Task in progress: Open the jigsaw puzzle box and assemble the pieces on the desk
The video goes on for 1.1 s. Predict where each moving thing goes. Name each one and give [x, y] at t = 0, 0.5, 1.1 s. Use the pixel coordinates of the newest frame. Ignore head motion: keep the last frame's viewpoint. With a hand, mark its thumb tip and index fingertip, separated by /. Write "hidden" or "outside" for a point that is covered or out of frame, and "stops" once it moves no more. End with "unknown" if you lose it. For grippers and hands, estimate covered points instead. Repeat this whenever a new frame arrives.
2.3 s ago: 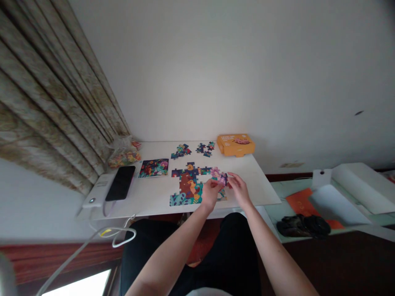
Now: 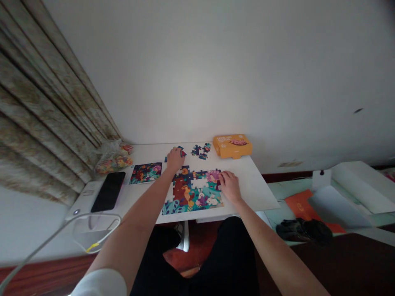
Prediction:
teal multicolored puzzle piece: [176, 153] [177, 152] [197, 169]
left hand: [183, 157]/[182, 151] [180, 155]/[175, 151] [200, 173]/[198, 163]

